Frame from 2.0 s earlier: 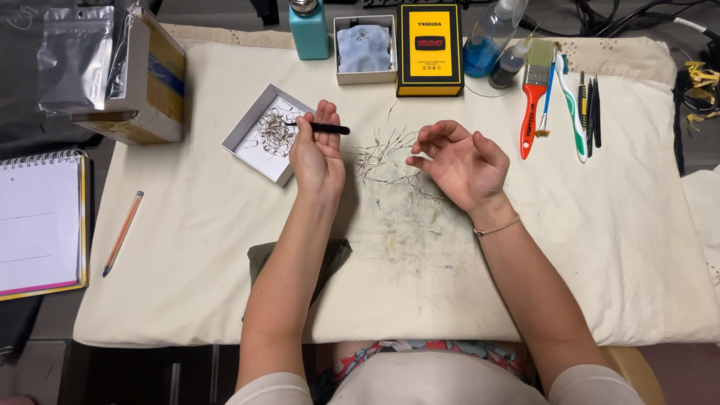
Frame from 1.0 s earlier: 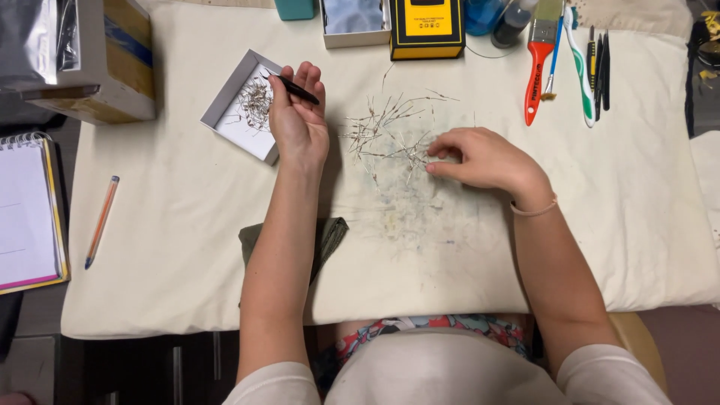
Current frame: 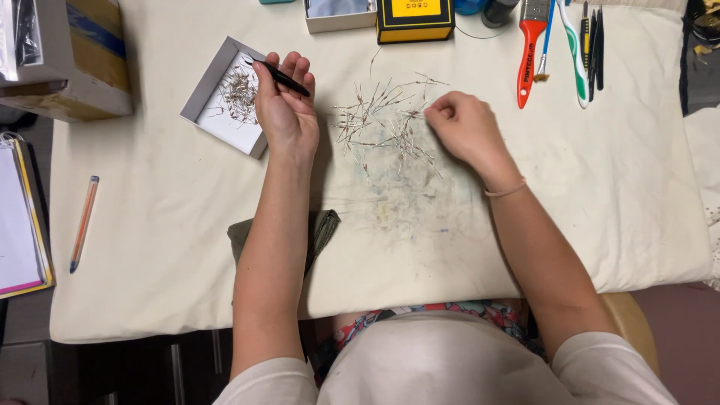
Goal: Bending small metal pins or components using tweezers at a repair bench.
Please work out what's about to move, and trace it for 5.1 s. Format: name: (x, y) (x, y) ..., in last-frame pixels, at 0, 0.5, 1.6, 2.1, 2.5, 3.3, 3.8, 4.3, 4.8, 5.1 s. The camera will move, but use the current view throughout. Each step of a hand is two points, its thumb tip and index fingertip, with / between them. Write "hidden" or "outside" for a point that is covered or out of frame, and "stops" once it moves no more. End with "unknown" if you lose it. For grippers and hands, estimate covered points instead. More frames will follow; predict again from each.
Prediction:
black curved tweezers: (280, 77) (285, 78) (295, 82) (341, 85) (391, 121) (383, 107) (383, 108) (391, 115) (393, 119) (404, 128)
pile of straight metal pins: (382, 121) (366, 116) (362, 108) stops
thin metal pin: hidden hidden (376, 128) (398, 117) (409, 108) (412, 97) (399, 81) (400, 89) (395, 91) (414, 101)
left hand: (255, 63)/(274, 58) (260, 65)/(278, 58) (269, 65)/(289, 61) (343, 70)/(350, 64) (404, 114)/(410, 105) (392, 103)/(398, 93) (393, 104)/(397, 95) (400, 111)/(406, 100) (401, 112)/(407, 105) (411, 122)/(419, 119)
right hand: (429, 111)/(431, 116) (379, 152)/(387, 118) (388, 130)/(387, 130) (404, 109)/(404, 98) (417, 103)/(428, 84) (425, 98)/(423, 95) (409, 82)/(403, 79) (407, 89)/(401, 87) (406, 91)/(401, 88) (429, 96)/(402, 96)

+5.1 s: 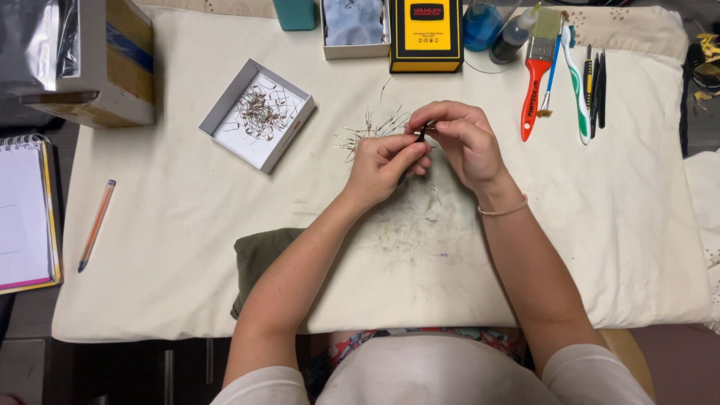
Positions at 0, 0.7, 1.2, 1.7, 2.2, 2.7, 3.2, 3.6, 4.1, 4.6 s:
black curved tweezers: (414, 151) (417, 154) (419, 154) (417, 153) (417, 156) (418, 157) (409, 151) (414, 159) (329, 105) (286, 100)
thin metal pin: (425, 126) (431, 129) (432, 130) (432, 127) (430, 129) (430, 132) (413, 128) (414, 136) (285, 73) hidden
left hand: (422, 145)/(429, 143) (424, 149)/(431, 149) (428, 154)/(432, 150) (427, 152)/(430, 150) (428, 154)/(430, 155) (427, 157)/(429, 152) (422, 149)/(423, 145) (425, 153)/(432, 143) (319, 89)/(332, 85) (272, 91)/(287, 85)
right hand: (440, 123)/(414, 121) (441, 133)/(418, 134) (444, 135)/(418, 139) (445, 130)/(415, 140) (432, 140)/(413, 142) (429, 146)/(415, 149) (412, 134)/(411, 117) (418, 127)/(416, 116) (418, 133)/(410, 106) (406, 160)/(405, 156)

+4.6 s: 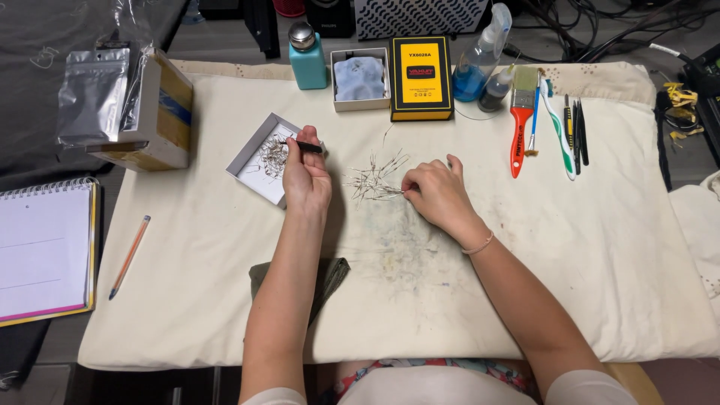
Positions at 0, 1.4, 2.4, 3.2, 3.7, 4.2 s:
black curved tweezers: (302, 146) (392, 170) (409, 181) (413, 188) (419, 197) (423, 198)
thin metal pin: (397, 192) (415, 161) (419, 158) (422, 160) (428, 173) (424, 177)
left hand: (289, 139)/(302, 134) (403, 171)/(405, 165) (418, 181)/(423, 176) (420, 185)/(427, 184) (426, 195)/(435, 191) (431, 200)/(438, 197)
right hand: (407, 196)/(407, 193) (424, 160)/(422, 159) (424, 160)/(422, 159) (431, 162)/(424, 149) (436, 176)/(420, 171) (440, 183)/(423, 177)

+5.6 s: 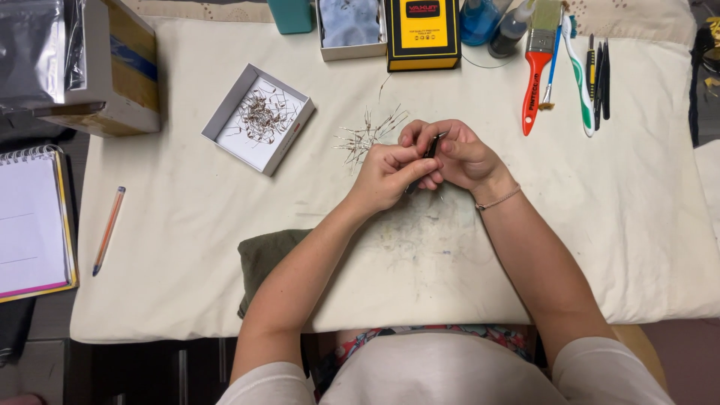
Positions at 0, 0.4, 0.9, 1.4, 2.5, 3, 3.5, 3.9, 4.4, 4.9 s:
black curved tweezers: (425, 160) (380, 125) (291, 106) (279, 102) (346, 105) (394, 132) (395, 134) (390, 123) (413, 143) (414, 148)
thin metal pin: (440, 135) (366, 88) hidden hidden hidden hidden hidden hidden hidden hidden
thin metal pin: hidden hidden hidden (394, 147) (411, 133) (409, 129) (411, 131) (423, 109) stops
left hand: (435, 163)/(441, 164) (384, 116)/(392, 111) (274, 99)/(287, 95) (258, 95)/(276, 89) (346, 89)/(354, 87) (406, 129)/(408, 121) (408, 130)/(408, 121) (402, 124)/(403, 112) (424, 145)/(426, 134) (423, 144)/(429, 139)
right hand: (443, 144)/(422, 151) (447, 117)/(417, 103) (397, 160)/(397, 141) (402, 147)/(399, 142) (416, 132)/(414, 128) (413, 128)/(410, 124) (412, 136)/(413, 121) (440, 113)/(438, 109) (434, 113)/(430, 112) (430, 116)/(429, 115)

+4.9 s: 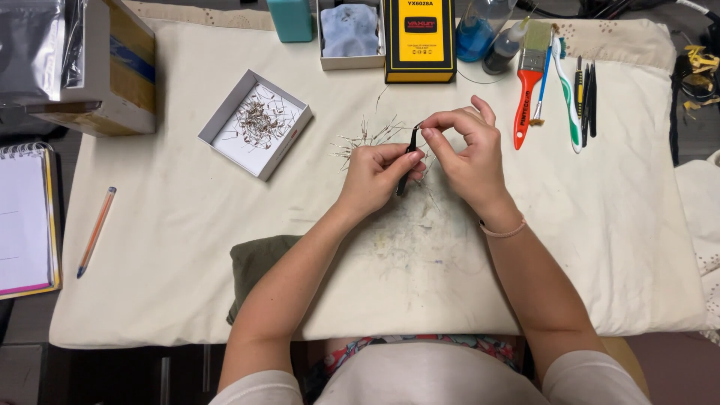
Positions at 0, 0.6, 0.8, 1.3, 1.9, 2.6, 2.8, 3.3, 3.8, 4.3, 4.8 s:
black curved tweezers: (408, 159) (417, 166) (422, 173) (421, 174) (424, 177) (427, 178) (426, 180) (421, 173) (415, 166) (406, 152) (290, 112)
thin metal pin: (419, 126) (428, 132) (430, 143) (433, 145) (433, 149) (429, 156) (436, 154) (430, 147) (426, 139) (414, 131) (255, 109)
left hand: (417, 155)/(423, 151) (424, 161)/(431, 159) (429, 169)/(437, 168) (429, 171)/(434, 176) (432, 174)/(438, 181) (436, 178)/(439, 191) (436, 179)/(436, 191) (429, 172)/(432, 185) (421, 166)/(426, 165) (411, 155)/(415, 154) (270, 103)/(281, 100)
right hand: (424, 128)/(423, 127) (435, 130)/(428, 113) (445, 136)/(425, 142) (445, 151)/(422, 149) (440, 158)/(417, 146) (438, 161)/(424, 156) (438, 163)/(425, 160) (432, 157)/(419, 139) (431, 157)/(417, 139) (414, 144)/(413, 136) (401, 166)/(398, 154)

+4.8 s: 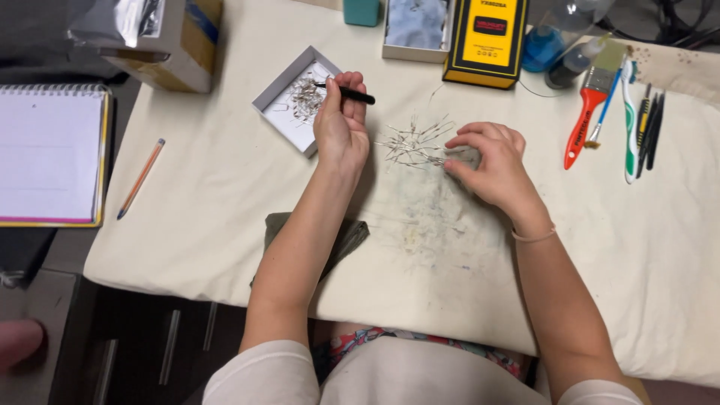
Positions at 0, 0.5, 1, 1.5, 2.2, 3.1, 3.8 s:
black curved tweezers: (347, 92) (361, 91) (444, 144) (447, 139) (457, 156) (471, 174) (471, 175)
thin metal pin: hidden (442, 171) (462, 142) (475, 129) (478, 127) (485, 150) (483, 154)
left hand: (330, 80)/(340, 79) (341, 75)/(363, 74) (464, 147)/(468, 129) (459, 145)/(461, 128) (467, 153)/(472, 147) (480, 175)/(486, 174) (480, 175)/(481, 186)
right hand: (448, 164)/(446, 151) (450, 169)/(452, 173) (466, 142)/(466, 140) (486, 130)/(483, 130) (480, 131)/(481, 131) (487, 160)/(474, 151) (491, 164)/(479, 145)

